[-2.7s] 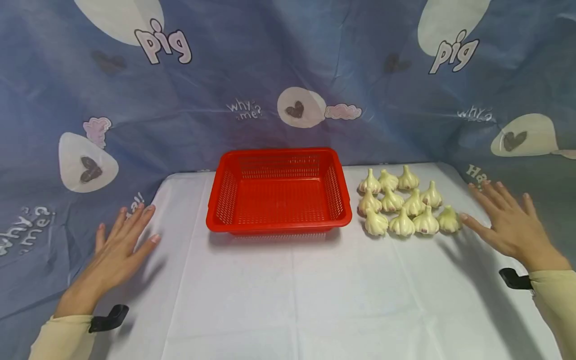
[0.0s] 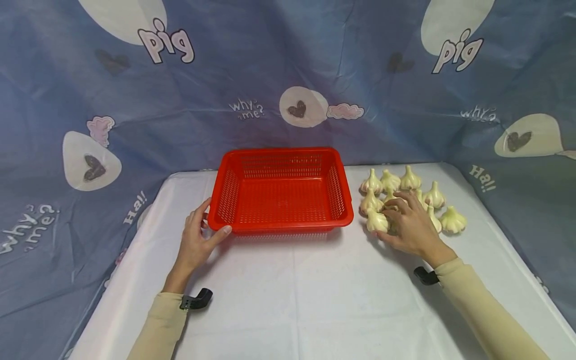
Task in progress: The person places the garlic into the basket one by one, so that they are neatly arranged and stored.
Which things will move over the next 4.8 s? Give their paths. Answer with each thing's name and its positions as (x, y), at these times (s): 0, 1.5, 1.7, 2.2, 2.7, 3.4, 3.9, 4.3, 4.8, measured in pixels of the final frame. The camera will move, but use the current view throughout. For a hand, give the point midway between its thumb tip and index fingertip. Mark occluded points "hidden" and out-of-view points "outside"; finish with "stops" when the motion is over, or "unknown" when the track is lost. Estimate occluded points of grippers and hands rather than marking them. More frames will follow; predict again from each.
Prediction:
white garlic bulb: (377, 223) (364, 181) (358, 173) (349, 169) (341, 165) (321, 162) (306, 154) (297, 154) (286, 157)
right hand: (374, 224) (360, 184) (353, 176) (344, 171) (336, 168) (318, 164) (303, 158) (293, 159) (283, 161)

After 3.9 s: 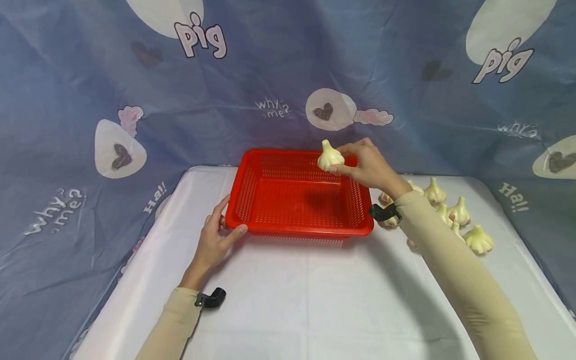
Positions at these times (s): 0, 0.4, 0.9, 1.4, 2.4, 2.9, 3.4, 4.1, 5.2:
white garlic bulb: (330, 158) (320, 157) (309, 159) (299, 162) (281, 170) (272, 171) (270, 173) (266, 177) (266, 177)
right hand: (326, 162) (317, 162) (306, 163) (295, 166) (276, 172) (269, 175) (266, 178) (264, 180) (263, 182)

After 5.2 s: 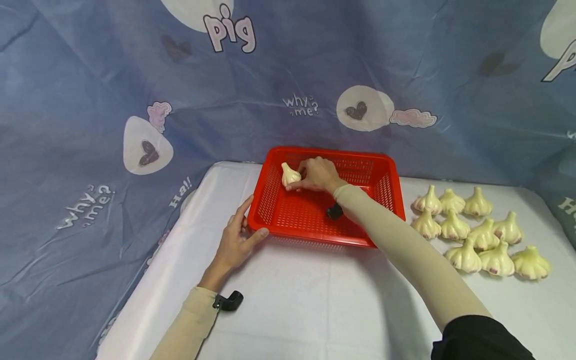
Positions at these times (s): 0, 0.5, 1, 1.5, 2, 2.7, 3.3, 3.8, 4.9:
right hand: (287, 182) (287, 183) (292, 181) (311, 167) (348, 168) (405, 207) (445, 233) (461, 245) (458, 258)

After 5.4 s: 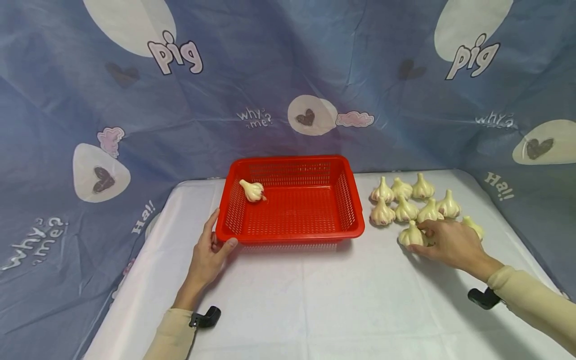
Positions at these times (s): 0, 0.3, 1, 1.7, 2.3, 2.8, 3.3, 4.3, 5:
white garlic bulb: (411, 236) (410, 236) (409, 238) (408, 240) (407, 243) (407, 236) (404, 231) (385, 209) (366, 187)
right hand: (406, 238) (407, 239) (405, 239) (405, 241) (404, 245) (406, 243) (402, 234) (384, 212) (365, 190)

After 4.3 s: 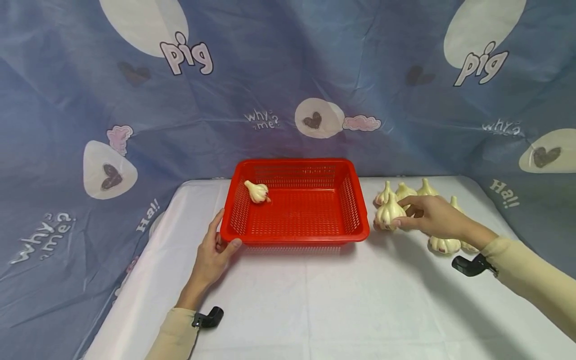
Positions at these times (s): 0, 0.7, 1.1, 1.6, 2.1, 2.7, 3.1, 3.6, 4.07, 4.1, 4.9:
white garlic bulb: (391, 213) (373, 191) (360, 182) (342, 178) (326, 180) (310, 181) (303, 180) (299, 179) (295, 180) (295, 180) (285, 188)
right hand: (389, 216) (371, 194) (358, 186) (339, 180) (324, 184) (307, 184) (300, 181) (297, 181) (292, 182) (292, 183) (283, 190)

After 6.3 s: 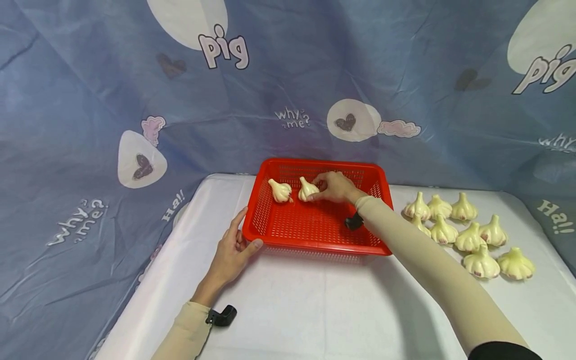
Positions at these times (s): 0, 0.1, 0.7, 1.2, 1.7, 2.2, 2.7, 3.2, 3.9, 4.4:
right hand: (304, 193) (304, 193) (303, 193) (303, 193) (304, 192) (306, 192) (305, 191) (306, 191) (340, 175) (406, 194)

